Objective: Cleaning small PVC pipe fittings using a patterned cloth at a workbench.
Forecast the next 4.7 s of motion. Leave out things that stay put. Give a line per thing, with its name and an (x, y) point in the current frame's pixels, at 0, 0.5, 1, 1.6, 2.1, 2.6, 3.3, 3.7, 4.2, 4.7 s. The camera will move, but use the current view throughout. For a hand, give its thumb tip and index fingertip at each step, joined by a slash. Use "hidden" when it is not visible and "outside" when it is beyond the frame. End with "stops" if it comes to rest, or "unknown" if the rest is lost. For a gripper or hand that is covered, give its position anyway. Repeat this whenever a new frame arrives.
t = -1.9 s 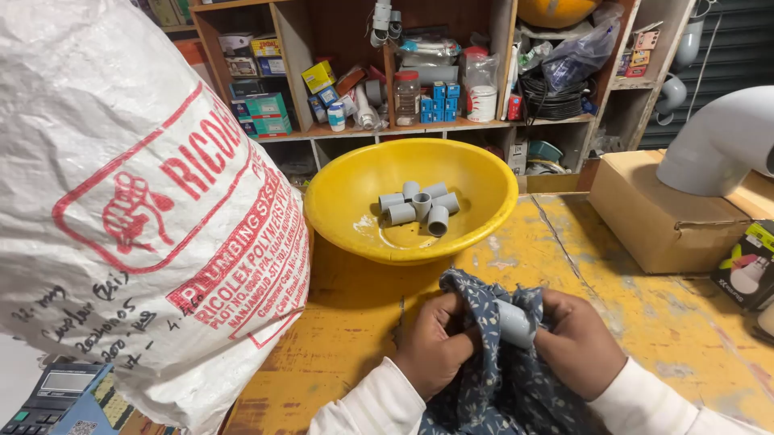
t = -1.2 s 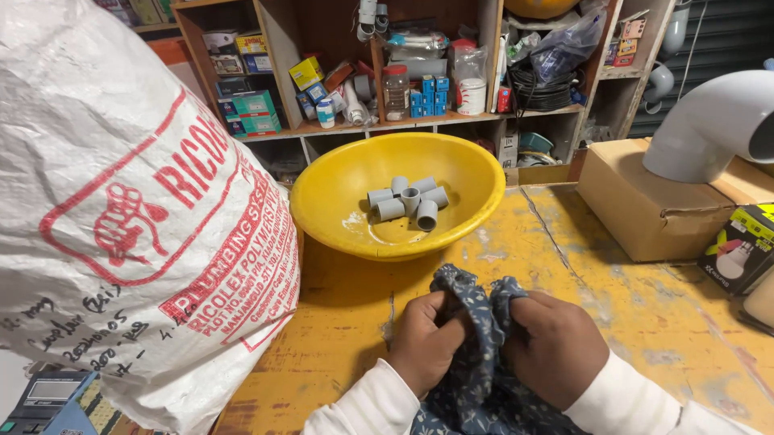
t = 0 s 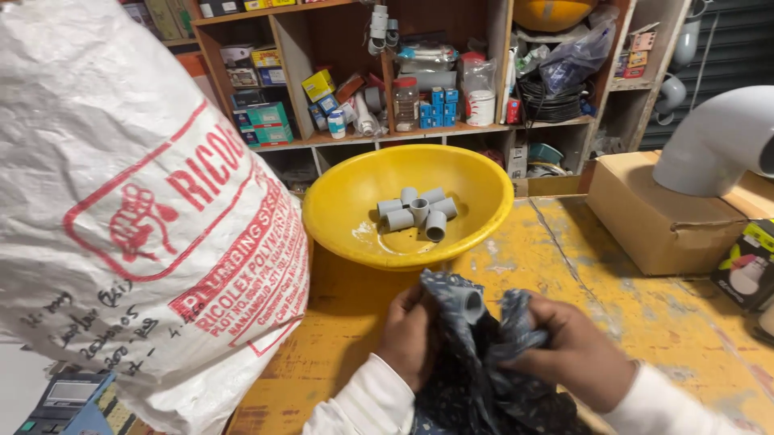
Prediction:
blue floral patterned cloth: (478, 369) (502, 380) outside outside (524, 433) (500, 348) (480, 322) (492, 368) (482, 389) (504, 400)
small gray PVC coupling: (472, 304) (486, 301) (502, 323) (566, 322) hidden hidden hidden hidden hidden hidden
small gray PVC coupling: (398, 220) (398, 220) (398, 220) (398, 220) (398, 220) (398, 220) (449, 253) (496, 283) (485, 335) (489, 346)
left hand: (434, 289)/(448, 284) (457, 297)/(467, 284) (484, 342)/(494, 331) (489, 335)/(493, 343) (497, 335)/(483, 347) (480, 321)/(462, 337) (502, 329)/(495, 350) (453, 299)/(466, 311) (453, 306)/(440, 301) (473, 350)/(463, 353)
right hand: (506, 361)/(502, 341) (538, 310)/(553, 301) (501, 346)/(498, 308) (574, 350)/(569, 313) outside unknown

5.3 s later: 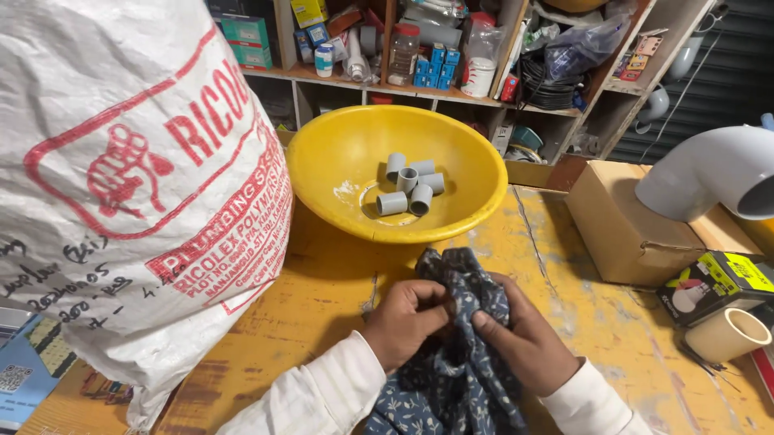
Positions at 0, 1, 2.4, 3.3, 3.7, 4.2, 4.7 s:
blue floral patterned cloth: (460, 356) (475, 359) (454, 351) (452, 363) (440, 377) (445, 380) (446, 382)
left hand: (450, 301)/(453, 308) (458, 290)/(461, 278) (403, 291)/(410, 257) (408, 293)/(412, 267) (424, 311)/(434, 284) (438, 296)/(441, 281) (442, 297)/(443, 289)
right hand: (486, 313)/(485, 281) (491, 290)/(481, 279) (518, 295)/(501, 285) (489, 318)/(479, 303) (472, 334)/(470, 305) (477, 334)/(467, 312) (469, 335)/(459, 308)

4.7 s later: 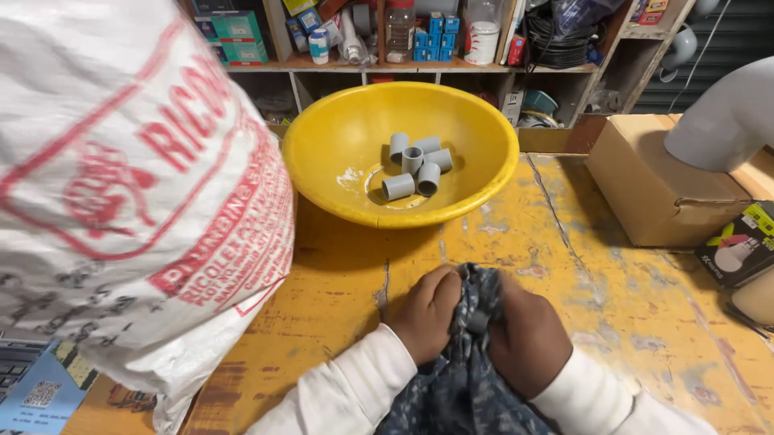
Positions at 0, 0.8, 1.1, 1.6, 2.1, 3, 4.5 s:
blue floral patterned cloth: (469, 369) (503, 330) (489, 331) (512, 342) (462, 340) (499, 356) (496, 301)
small gray PVC coupling: hidden hidden hidden (495, 285) (488, 288) (474, 295) hidden
left hand: (457, 281)/(459, 273) (492, 293)/(484, 298) (472, 289)/(476, 288) (478, 273)/(485, 286) (459, 281)/(478, 289) (476, 282)/(456, 274) (468, 305)/(464, 294)
right hand: (490, 318)/(477, 291) (520, 284)/(500, 269) (504, 273)/(491, 266) (490, 281)/(488, 277) (469, 296)/(478, 261) (501, 271)/(479, 292) (502, 284)/(504, 287)

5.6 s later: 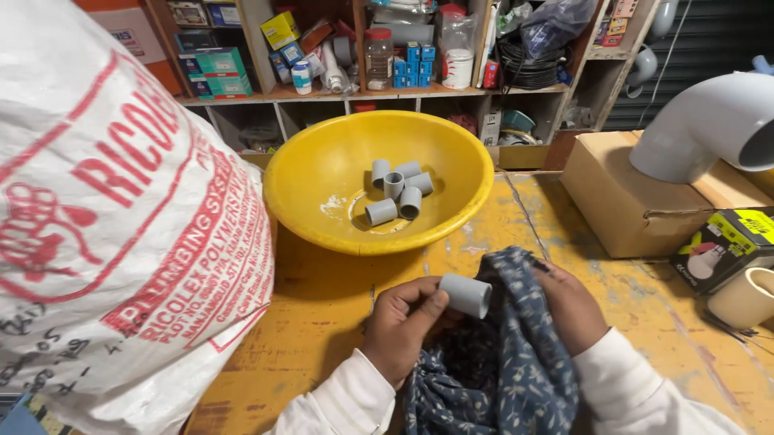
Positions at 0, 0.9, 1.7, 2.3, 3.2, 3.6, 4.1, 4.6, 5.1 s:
blue floral patterned cloth: (508, 356) outside (497, 407) (513, 383) (498, 379) (493, 379) (494, 364) (489, 359) (500, 377)
small gray PVC coupling: (464, 295) (464, 323) (479, 314) (448, 284) (458, 293) (443, 286) (448, 285) (450, 282) (483, 302)
left hand: (444, 296)/(456, 295) (454, 298)/(452, 305) (463, 307)/(460, 302) (433, 286)/(435, 274) (456, 313)/(446, 277) (436, 291)/(440, 273) (430, 275)/(453, 282) (431, 272)/(453, 282) (459, 283)/(463, 286)
right hand: (538, 275)/(518, 271) (503, 322)/(485, 300) (489, 320)/(475, 307) (524, 286)/(509, 280) (539, 278)/(523, 277) (530, 300)/(521, 285) (542, 284)/(523, 278) (529, 291)/(512, 277) (516, 312)/(499, 298)

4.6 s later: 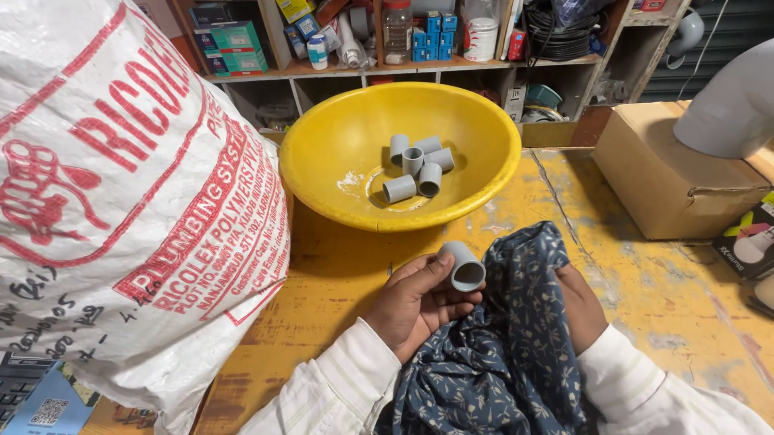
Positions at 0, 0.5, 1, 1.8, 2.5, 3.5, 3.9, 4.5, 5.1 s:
blue floral patterned cloth: (502, 344) (514, 363) (507, 378) (513, 374) (515, 350) (508, 334) (487, 342) (524, 338) (506, 306)
small gray PVC coupling: (462, 266) (496, 287) (478, 301) (491, 294) (494, 281) (467, 268) (478, 274) (496, 285) (471, 265)
left hand: (441, 255)/(465, 266) (472, 267)/(475, 270) (470, 267)/(467, 298) (486, 305)/(482, 274) (474, 303)/(469, 261) (444, 258)/(463, 251) (482, 291)/(480, 291) (489, 296)/(486, 293) (474, 289)/(459, 251)
right hand: (546, 276)/(527, 261) (531, 298)/(513, 283) (500, 314)/(510, 283) (510, 304)/(490, 276) (517, 300)/(503, 274) (520, 273)/(506, 271) (483, 315)/(481, 294) (533, 294)/(524, 283) (517, 288)/(509, 271)

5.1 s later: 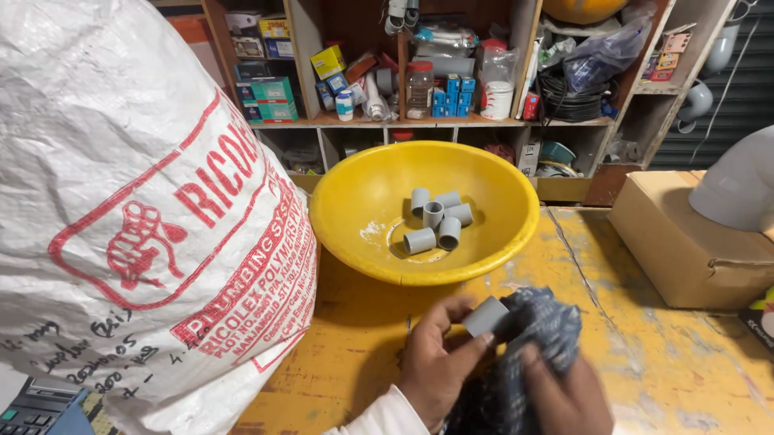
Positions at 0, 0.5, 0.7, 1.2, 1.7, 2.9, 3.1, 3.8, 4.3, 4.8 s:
blue floral patterned cloth: (520, 362) (528, 371) (529, 391) (534, 390) (554, 393) (507, 393) (548, 396) (529, 419) (553, 412) (504, 410)
small gray PVC coupling: (486, 318) hidden hidden hidden (496, 329) (491, 317) (499, 320) (490, 320) (636, 268) hidden
left hand: (489, 343)/(475, 303) (493, 374)/(492, 338) (508, 383)/(501, 346) (502, 381)/(500, 319) (486, 340)/(477, 307) (494, 341)/(494, 309) (480, 326)/(488, 294) (480, 320)/(488, 305) (514, 360)/(505, 323) (475, 366)/(426, 368)
right hand: (532, 345)/(523, 326) (513, 339)/(505, 333) (532, 341)/(521, 316) (515, 349)/(501, 336) (581, 294)/(548, 315) (528, 352)/(524, 319) (593, 290)/(566, 315) (556, 338)/(558, 324) (629, 301)/(622, 272) (556, 349)/(553, 332)

